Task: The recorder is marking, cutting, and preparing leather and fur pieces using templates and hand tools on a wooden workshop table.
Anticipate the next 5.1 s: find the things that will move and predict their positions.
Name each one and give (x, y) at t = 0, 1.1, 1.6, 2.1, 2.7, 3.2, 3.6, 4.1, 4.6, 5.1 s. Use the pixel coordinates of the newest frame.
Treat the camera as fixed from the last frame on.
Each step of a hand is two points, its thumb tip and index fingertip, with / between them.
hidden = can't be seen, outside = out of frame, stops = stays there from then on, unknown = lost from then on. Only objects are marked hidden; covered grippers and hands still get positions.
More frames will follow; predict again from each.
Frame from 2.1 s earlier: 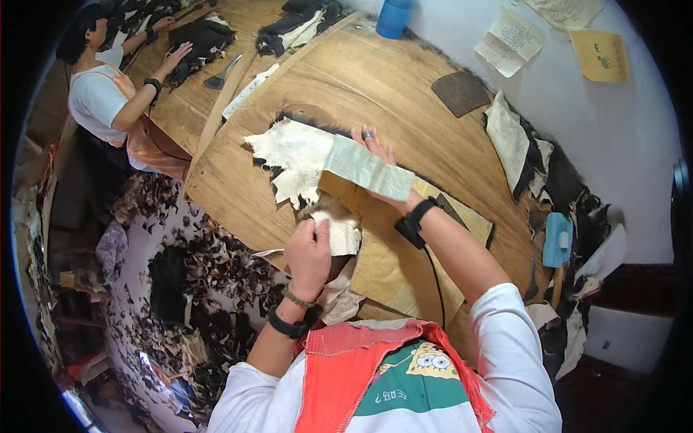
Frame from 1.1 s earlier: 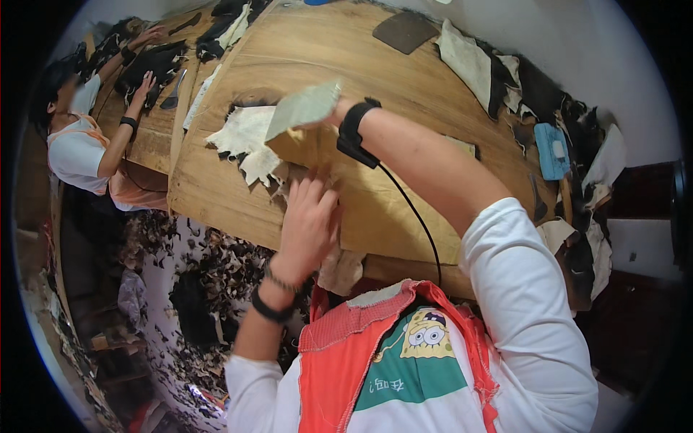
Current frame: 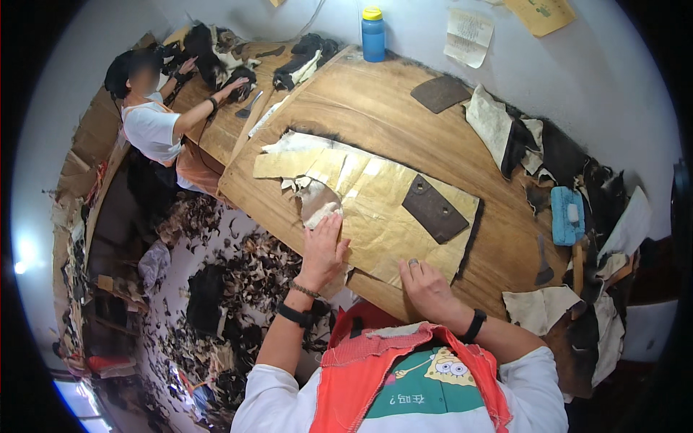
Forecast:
yellow and grey-green pattern template with brown patch: (384, 211) (381, 219) (447, 183) (441, 179) stops
large cream-backed fur hide: (316, 200) (316, 200) (316, 200) (359, 206) (368, 208) (363, 208) (361, 205) (356, 200) (337, 193) (319, 182)
flared metal leather knife: (542, 264) (542, 264) (539, 250) (537, 243) (479, 232) (468, 260) (465, 260) (428, 212) (387, 169) (359, 150)
left hand: (347, 241)/(338, 216) (326, 183)/(320, 172) (404, 136)/(403, 111) (425, 292)/(434, 278) (440, 283)/(443, 273) (443, 283)/(443, 278) (446, 282)/(445, 276) (434, 271)/(436, 263) (417, 263)/(417, 255) (405, 265)/(402, 254)
right hand: (410, 285)/(404, 267) (401, 295)/(401, 266) (524, 220)/(528, 203) (541, 249)/(545, 232) (462, 241)/(450, 243) (452, 269)/(447, 256) (451, 267)/(447, 256) (417, 222)/(414, 214) (385, 183)/(382, 179) (360, 163)/(357, 158)

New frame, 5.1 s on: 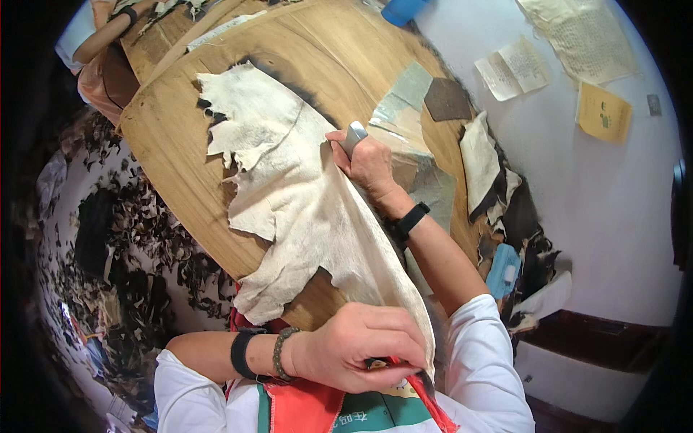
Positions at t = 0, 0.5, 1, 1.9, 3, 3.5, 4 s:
yellow and grey-green pattern template with brown patch: (409, 152) (409, 152) (409, 152) (409, 152) (409, 152) (409, 152) (406, 195)
large cream-backed fur hide: (309, 206) (292, 202) (280, 202) (306, 206) (278, 196) (305, 236) (322, 234)
flared metal leather knife: (352, 139) (325, 93) (327, 100) (306, 58) (448, 286) (448, 305) (448, 305)
left hand: (412, 367)/(420, 363) (423, 397)/(426, 393) (425, 396)/(425, 389) (333, 388)/(422, 405) (264, 136)/(288, 108) (290, 197)/(315, 167) (320, 216)/(351, 187)
right hand: (334, 144)/(332, 136) (310, 107)/(307, 100) (310, 109)/(309, 102) (287, 72)/(288, 71) (418, 290)/(431, 286) (384, 329)/(386, 338) (419, 264)/(446, 256)

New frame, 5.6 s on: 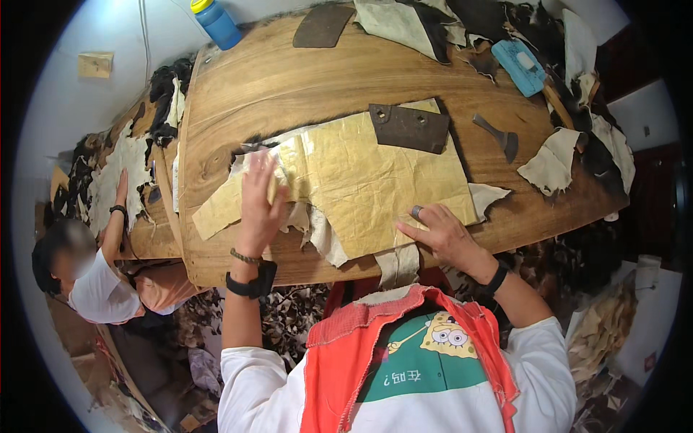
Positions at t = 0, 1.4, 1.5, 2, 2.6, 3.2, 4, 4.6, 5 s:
yellow and grey-green pattern template with brown patch: (363, 179) (365, 181) (365, 181) (366, 176) (377, 104) (385, 110) stops
large cream-backed fur hide: (323, 236) (351, 261) (355, 255) (355, 255) (355, 255) (327, 190) (348, 193) (348, 194) (355, 188)
long narrow strip of fur hide: (292, 134) (292, 134) (292, 134) (292, 134) (292, 134) (350, 147) (364, 148) stops
left hand: (265, 186)/(249, 161) (350, 221)/(354, 180) (344, 220)/(348, 179) (336, 219)/(335, 187) (286, 196)/(285, 176) (258, 144)/(257, 139) (288, 169)/(278, 136) (282, 167)/(273, 140) (301, 176)/(295, 142)
right hand: (424, 236)/(400, 223) (489, 196)/(496, 190) (478, 201)/(484, 185) (439, 209)/(433, 201) (419, 161)/(409, 156) (342, 213)/(325, 175) (318, 201)/(312, 164) (409, 203)/(420, 169) (455, 196)/(461, 173)

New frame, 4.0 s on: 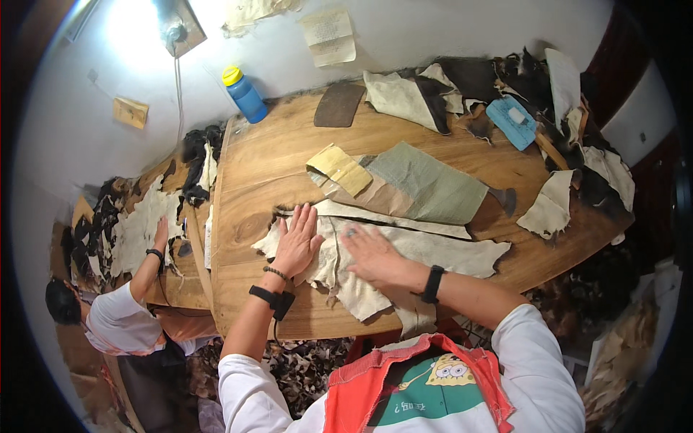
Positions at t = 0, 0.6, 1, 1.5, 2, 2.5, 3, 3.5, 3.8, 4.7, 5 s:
large cream-backed fur hide: (374, 258) (374, 258) (380, 253) (384, 254) (390, 248) (376, 256) (374, 253) (374, 253) (374, 253) (382, 255) (393, 257)
needle with white thread: hidden hidden hidden hidden hidden hidden hidden (505, 90) (481, 131) (439, 230) (459, 212)
left hand: (320, 236)/(311, 207) (315, 234)/(306, 209) (332, 243)/(326, 212) (380, 254)/(371, 218) (413, 253)/(411, 219) (420, 263)/(414, 228) (463, 321)/(455, 307) (392, 348)/(385, 340) (386, 266)/(385, 255) (425, 231)/(426, 228) (426, 237)/(429, 231)
right hand: (347, 265)/(342, 232) (428, 264)/(436, 233) (467, 254)/(472, 233) (492, 242)/(495, 242) (492, 254)/(496, 257) (550, 202)/(554, 205) (514, 102)/(512, 102) (515, 95)/(514, 95) (493, 136)/(491, 138) (443, 234)/(447, 232) (468, 211)/(468, 206)

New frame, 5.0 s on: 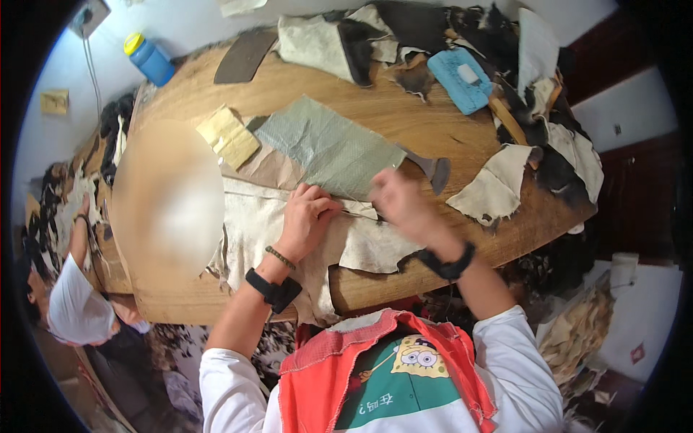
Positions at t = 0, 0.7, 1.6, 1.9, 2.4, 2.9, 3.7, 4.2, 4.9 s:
large cream-backed fur hide: (298, 233) (285, 227) stops
needle with white thread: (374, 186) (342, 194) (340, 200) (332, 193) (343, 252) (338, 213) (338, 217) (344, 242) (352, 240)
left hand: (334, 213)/(336, 206) (337, 212)/(339, 206) (336, 208)/(335, 205) (332, 207)/(332, 202) (335, 211)/(338, 201) (342, 220)/(348, 217) (331, 228)/(343, 227) (331, 208)/(337, 203) (335, 205)/(335, 204)
right hand: (384, 186)/(387, 179) (356, 193)/(356, 191) (355, 210)/(351, 191) (346, 216)/(343, 209) (346, 291)/(347, 283) (352, 203)/(350, 203) (347, 214)/(343, 214) (345, 273)/(348, 269) (359, 272)/(363, 268)

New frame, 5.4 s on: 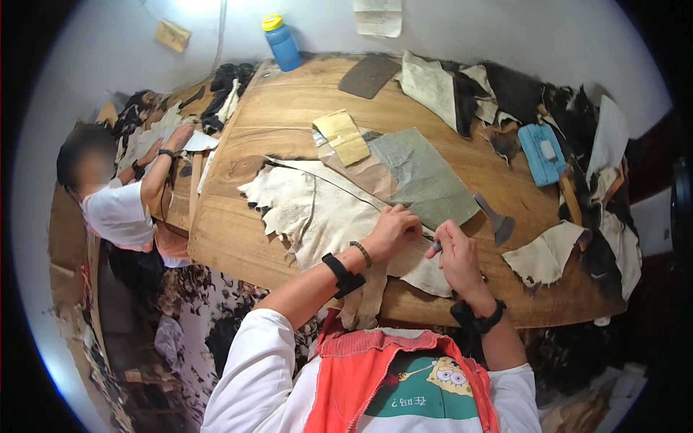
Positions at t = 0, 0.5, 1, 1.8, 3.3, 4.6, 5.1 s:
large cream-backed fur hide: (346, 227) (349, 231) (330, 222) (336, 223) (345, 230) (340, 225) (333, 229)
long narrow strip of fur hide: (355, 191) (360, 195) (310, 168) (335, 173) (350, 183) (354, 187) (386, 208)
needle with white thread: (429, 239) (434, 202) (312, 160) (336, 169) (347, 199) (377, 190) (323, 181)
left hand: (409, 237)/(417, 235) (305, 198)/(295, 156) (311, 209)/(296, 154) (315, 185)/(320, 173) (320, 162)/(315, 163) (315, 185)/(318, 174) (317, 184)/(318, 177)
right hand: (438, 236)/(436, 243) (432, 209)/(431, 204) (318, 167)/(319, 167) (348, 173)/(346, 172) (352, 205)/(351, 196) (379, 194)/(379, 191) (325, 186)/(332, 185)

